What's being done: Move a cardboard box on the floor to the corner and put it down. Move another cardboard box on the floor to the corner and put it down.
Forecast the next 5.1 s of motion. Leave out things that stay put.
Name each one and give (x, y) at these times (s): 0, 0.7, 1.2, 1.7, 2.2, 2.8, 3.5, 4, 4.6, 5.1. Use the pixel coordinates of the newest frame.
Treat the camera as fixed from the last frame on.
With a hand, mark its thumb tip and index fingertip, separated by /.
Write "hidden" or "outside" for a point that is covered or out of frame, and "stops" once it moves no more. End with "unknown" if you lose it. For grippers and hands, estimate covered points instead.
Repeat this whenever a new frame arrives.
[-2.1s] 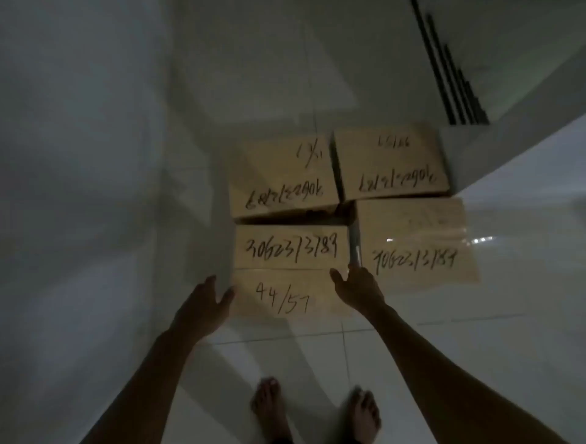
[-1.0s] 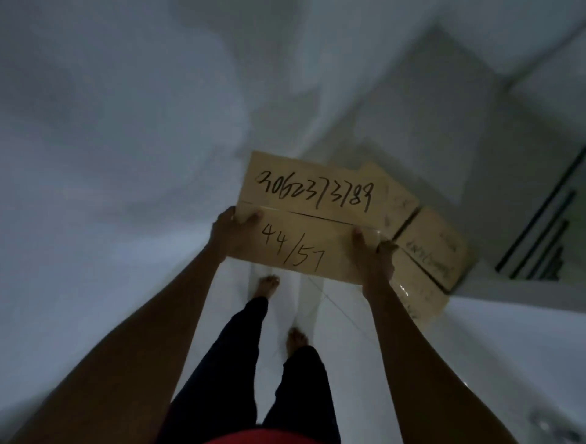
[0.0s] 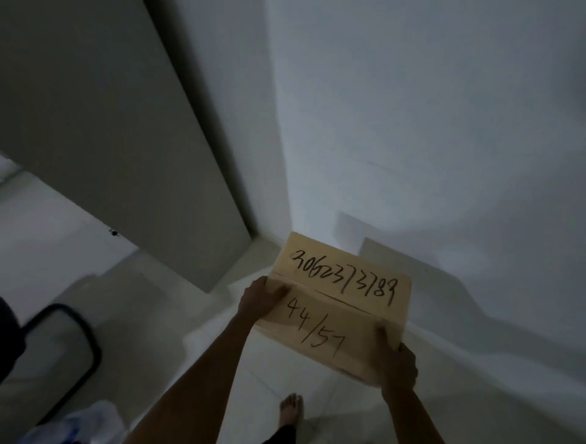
cardboard box marked 44/57: (334, 307) (274, 272) (269, 263) (267, 254) stops
left hand: (291, 283)/(277, 286) (250, 259)/(242, 258) (248, 256)/(243, 251) (248, 257)/(245, 242) (271, 242)/(274, 226) (511, 424)/(526, 378) outside outside outside outside
right hand: (382, 321)/(381, 342) (293, 276)/(299, 290) (281, 272)/(286, 281) (279, 265)/(287, 274) (303, 255)/(321, 255) outside outside outside outside outside

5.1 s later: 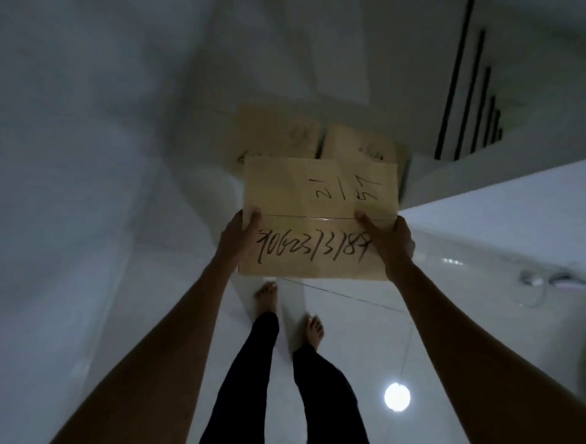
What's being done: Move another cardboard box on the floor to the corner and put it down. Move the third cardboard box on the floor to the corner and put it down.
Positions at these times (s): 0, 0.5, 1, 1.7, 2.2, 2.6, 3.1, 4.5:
cardboard box marked 21/57: (319, 218) outside outside outside outside outside outside outside
left hand: (259, 207)/(258, 213) outside unknown
right hand: (358, 210)/(383, 216) outside/(67, 389) unknown

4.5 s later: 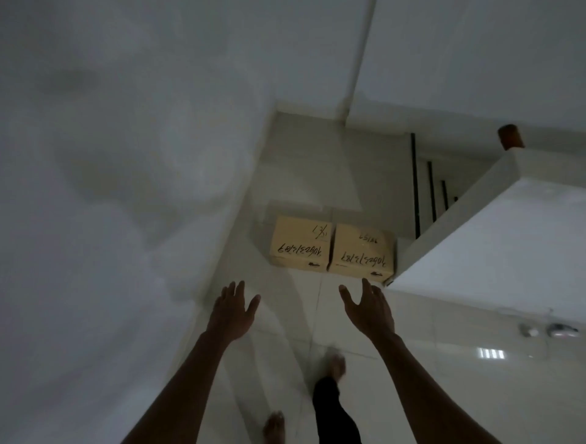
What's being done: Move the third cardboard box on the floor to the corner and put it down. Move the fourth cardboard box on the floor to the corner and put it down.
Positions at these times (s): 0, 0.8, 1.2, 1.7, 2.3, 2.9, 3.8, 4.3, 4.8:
cardboard box marked 12/57: (301, 243) (301, 237) (294, 237) (257, 217) outside outside outside outside outside
left hand: (257, 296)/(240, 281) (286, 235)/(269, 231) (281, 236)/(268, 238) (232, 225)/(198, 225) outside outside outside outside outside
right hand: (341, 287)/(364, 278) (314, 235)/(328, 234) (308, 234)/(323, 227) (277, 202)/(292, 179) outside/(80, 380) outside outside outside outside

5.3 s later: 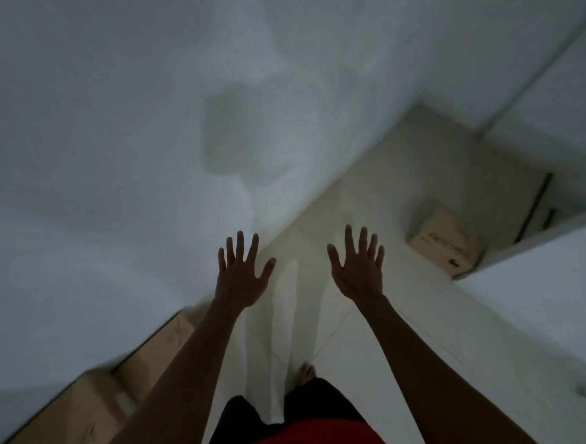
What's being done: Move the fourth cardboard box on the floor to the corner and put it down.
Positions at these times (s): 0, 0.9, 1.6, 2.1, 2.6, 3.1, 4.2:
cardboard box marked 35/57: (446, 242) (446, 242) (446, 242) (438, 250) (440, 222) (419, 144) (200, 309)
left hand: (273, 259)/(254, 233) (444, 171)/(438, 157) (449, 209)/(445, 199) (438, 226)/(427, 213) (447, 196)/(431, 181) (438, 129)/(414, 106) (199, 353)/(122, 365)
right hand: (331, 248)/(350, 227) (496, 199)/(517, 204) (477, 229)/(487, 235) (466, 242)/(477, 250) (472, 214)/(490, 218) (478, 126)/(496, 112) (224, 303)/(222, 262)

